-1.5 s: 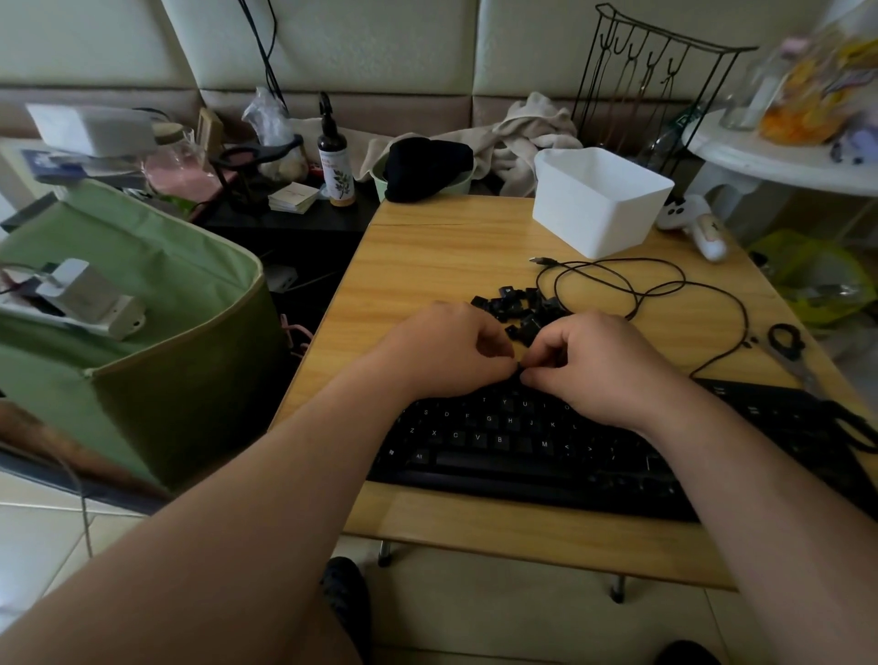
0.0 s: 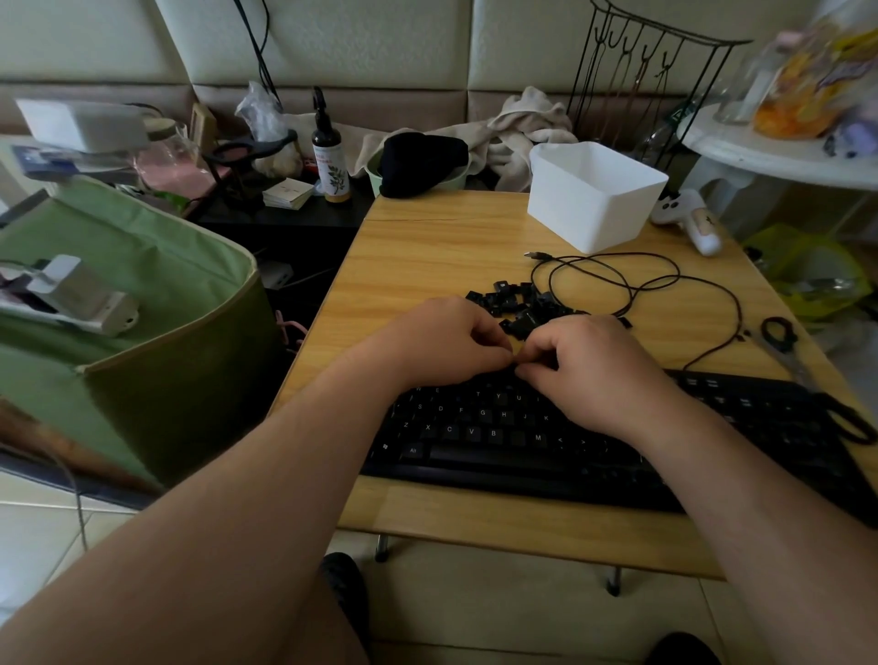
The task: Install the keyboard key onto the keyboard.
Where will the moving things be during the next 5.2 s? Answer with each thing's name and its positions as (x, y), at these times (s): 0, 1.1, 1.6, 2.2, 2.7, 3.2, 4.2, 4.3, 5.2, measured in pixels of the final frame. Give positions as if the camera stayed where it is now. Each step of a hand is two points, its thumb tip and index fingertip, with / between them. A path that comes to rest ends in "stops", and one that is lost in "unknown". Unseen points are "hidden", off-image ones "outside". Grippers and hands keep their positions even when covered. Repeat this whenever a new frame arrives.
black keycap: hidden hidden (520, 312) (590, 304) (661, 350) (720, 385) (647, 404) (647, 404) hidden
left hand: (514, 350)/(515, 350) (529, 332)/(526, 311) (527, 319)/(512, 309) (578, 319)/(575, 314) (653, 337)/(648, 363) (711, 375)/(705, 394) (620, 376)/(617, 369) (636, 387)/(630, 379) (571, 331)/(575, 331)
right hand: (518, 364)/(515, 368) (567, 326)/(564, 329) (565, 328)/(561, 327) (601, 298)/(592, 286) (654, 377)/(650, 318) (708, 417)/(706, 361) (650, 438)/(640, 396) (647, 439)/(638, 398) (651, 404)/(647, 398)

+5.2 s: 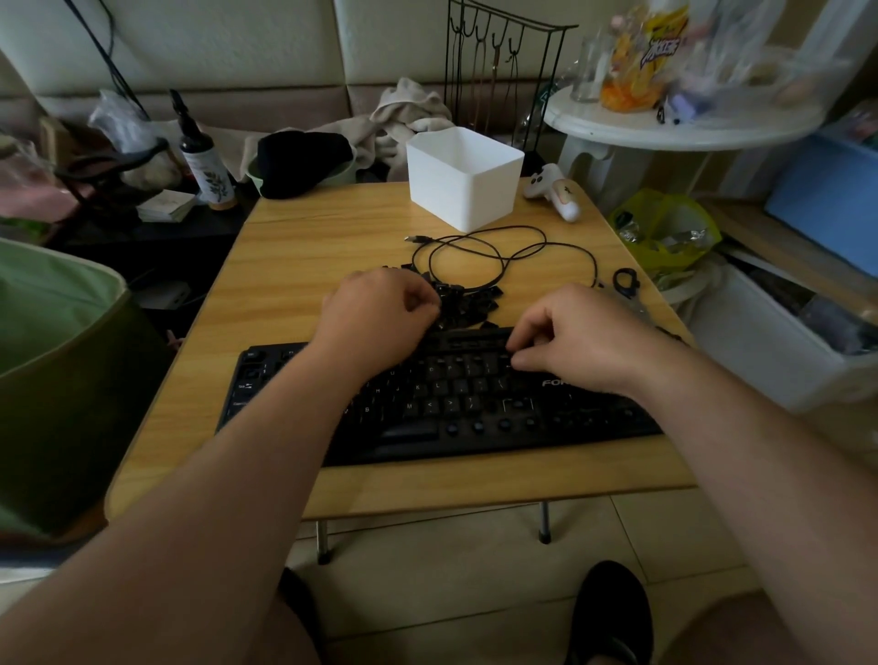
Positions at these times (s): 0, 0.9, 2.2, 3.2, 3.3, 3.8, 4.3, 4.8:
black keycap: hidden hidden hidden (428, 280) (406, 282) (345, 323) (338, 343) (360, 323)
left hand: (437, 304)/(442, 303) (432, 312)/(470, 314) (423, 304)/(463, 286) (417, 284)/(419, 281) (400, 288)/(398, 283) (323, 299)/(323, 297) (265, 326)/(269, 314) (356, 306)/(360, 308)
right hand: (509, 358)/(505, 353) (511, 324)/(457, 323) (488, 295)/(480, 292) (432, 281)/(420, 274) (408, 290)/(401, 281) (340, 328)/(341, 314) (329, 351)/(332, 336) (351, 331)/(356, 316)

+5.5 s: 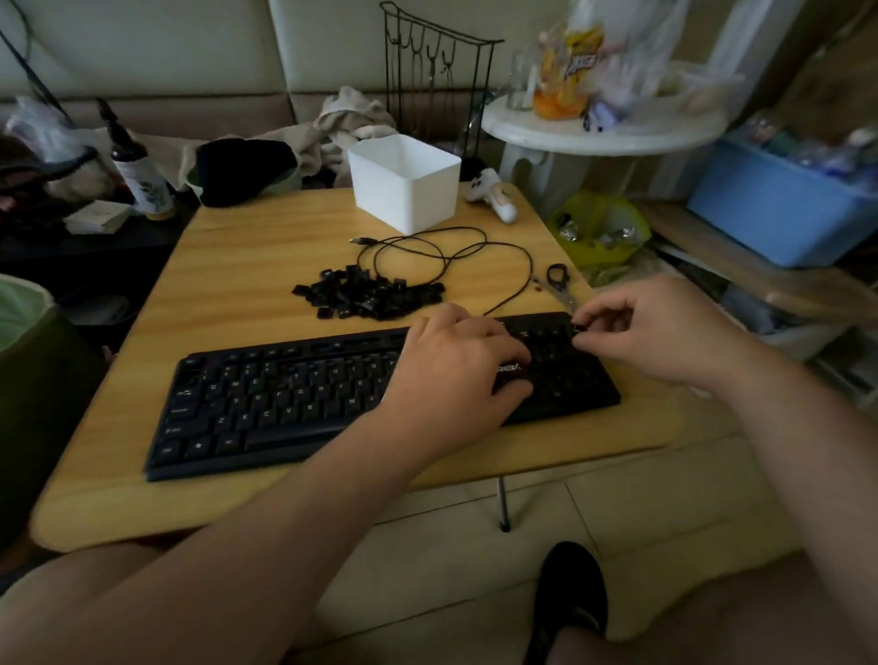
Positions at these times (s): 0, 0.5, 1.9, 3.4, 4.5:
black keycap: (578, 330) (589, 370) (567, 371) (573, 340) (567, 367)
left hand: (530, 381)/(524, 352) (549, 413)/(531, 377) (547, 406)/(561, 365) (549, 410)/(536, 363) (500, 419)/(523, 370)
right hand: (573, 342)/(568, 325) (583, 384)/(578, 363) (571, 383)/(563, 378) (578, 355)/(563, 334) (571, 370)/(559, 356)

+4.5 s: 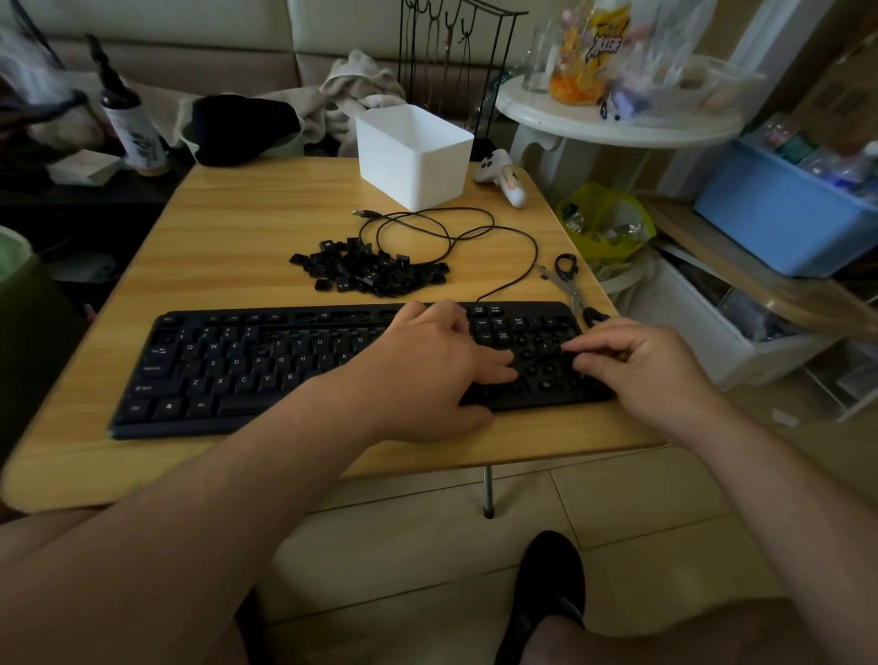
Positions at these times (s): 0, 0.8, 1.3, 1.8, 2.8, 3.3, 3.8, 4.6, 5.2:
left hand: (499, 405)/(525, 357) (499, 410)/(525, 360) (494, 405)/(513, 360) (297, 339)/(294, 303) (308, 365)/(306, 333) (351, 376)/(352, 344) (351, 376)/(353, 347) (361, 365)/(358, 346) (402, 276)/(421, 269)
right hand: (573, 360)/(563, 345) (559, 359)/(550, 347) (564, 363)/(556, 346) (581, 364)/(563, 343) (586, 358)/(568, 341) (578, 362)/(560, 350) (583, 361)/(556, 355) (560, 355)/(570, 356) (462, 296)/(463, 295)

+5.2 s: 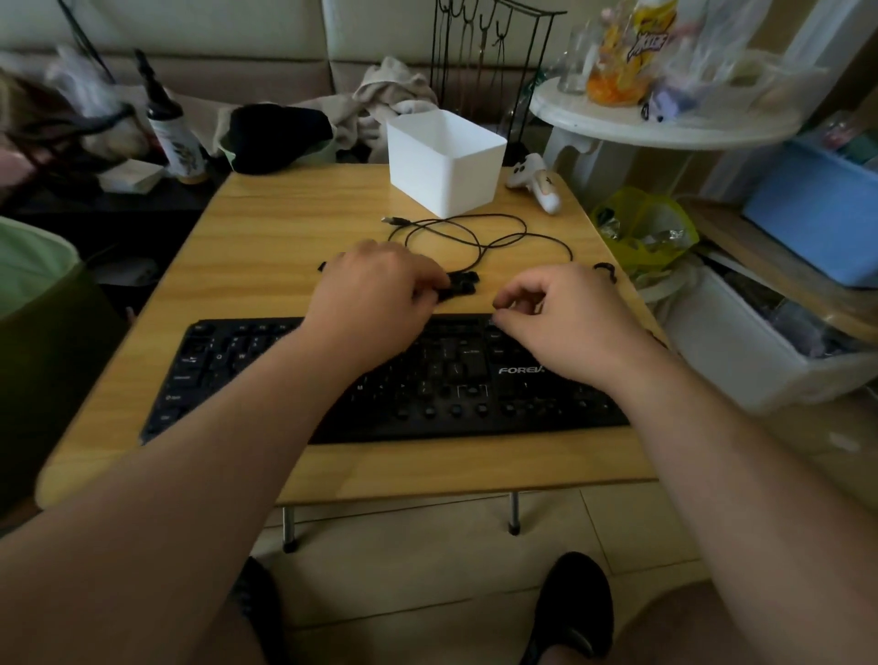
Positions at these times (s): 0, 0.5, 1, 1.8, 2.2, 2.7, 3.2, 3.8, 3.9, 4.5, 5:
black keycap: hidden hidden (429, 246) (456, 259) (434, 271) (345, 279) (321, 307) (314, 333) stops
left hand: (429, 287)/(449, 280) (403, 286)/(407, 271) (423, 251)/(427, 240) (445, 272)/(443, 231) (416, 278)/(417, 252) (308, 285)/(334, 254) (230, 295)/(267, 269) (256, 305)/(266, 281) (278, 313)/(279, 298) (314, 330)/(305, 322) (315, 328)/(309, 324)
right hand: (492, 309)/(493, 307) (456, 276)/(449, 277) (450, 247)/(442, 232) (465, 266)/(450, 243) (426, 283)/(420, 255) (348, 287)/(345, 270) (317, 312)/(316, 296) (312, 339)/(314, 332) (311, 342)/(315, 335) (321, 331)/(312, 333) (324, 330)/(309, 333)

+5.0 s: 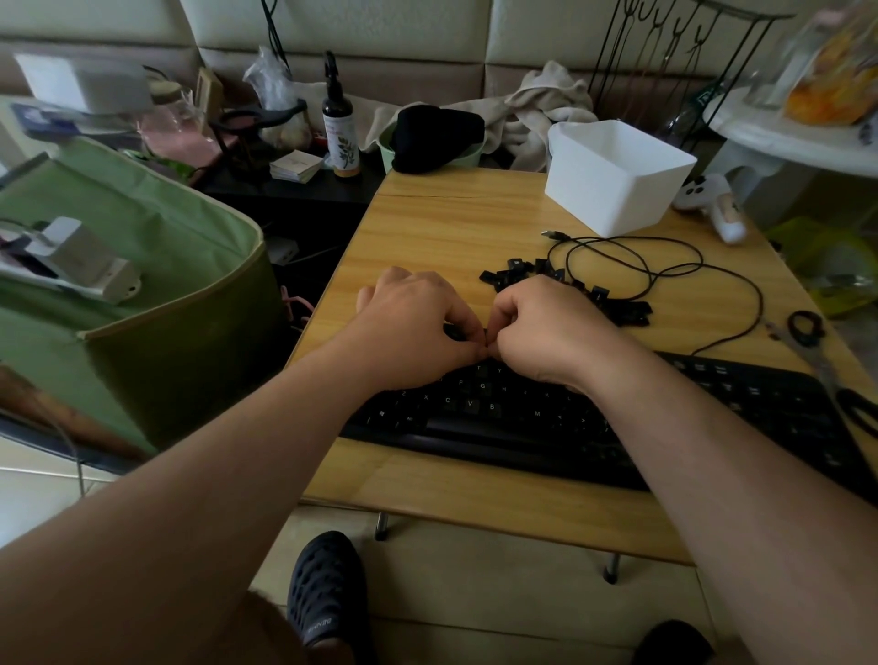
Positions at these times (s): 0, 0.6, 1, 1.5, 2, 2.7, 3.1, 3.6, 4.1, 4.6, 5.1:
left hand: (497, 345)/(484, 338) (456, 317)/(473, 309) (455, 320)/(477, 314) (458, 320)/(480, 317) (458, 321)/(482, 317) (456, 321)/(482, 317) (458, 319)/(478, 317) (454, 320)/(479, 317) (453, 320)/(478, 317) (456, 319)/(480, 316) (504, 335)/(494, 309)
right hand: (498, 346)/(487, 348) (483, 352)/(471, 336) (493, 355)/(462, 351) (498, 359)/(478, 362) (486, 355)/(470, 353) (489, 355)/(474, 349) (510, 351)/(490, 341) (493, 350)/(478, 353) (511, 342)/(475, 356) (498, 339)/(479, 341) (536, 292)/(548, 292)

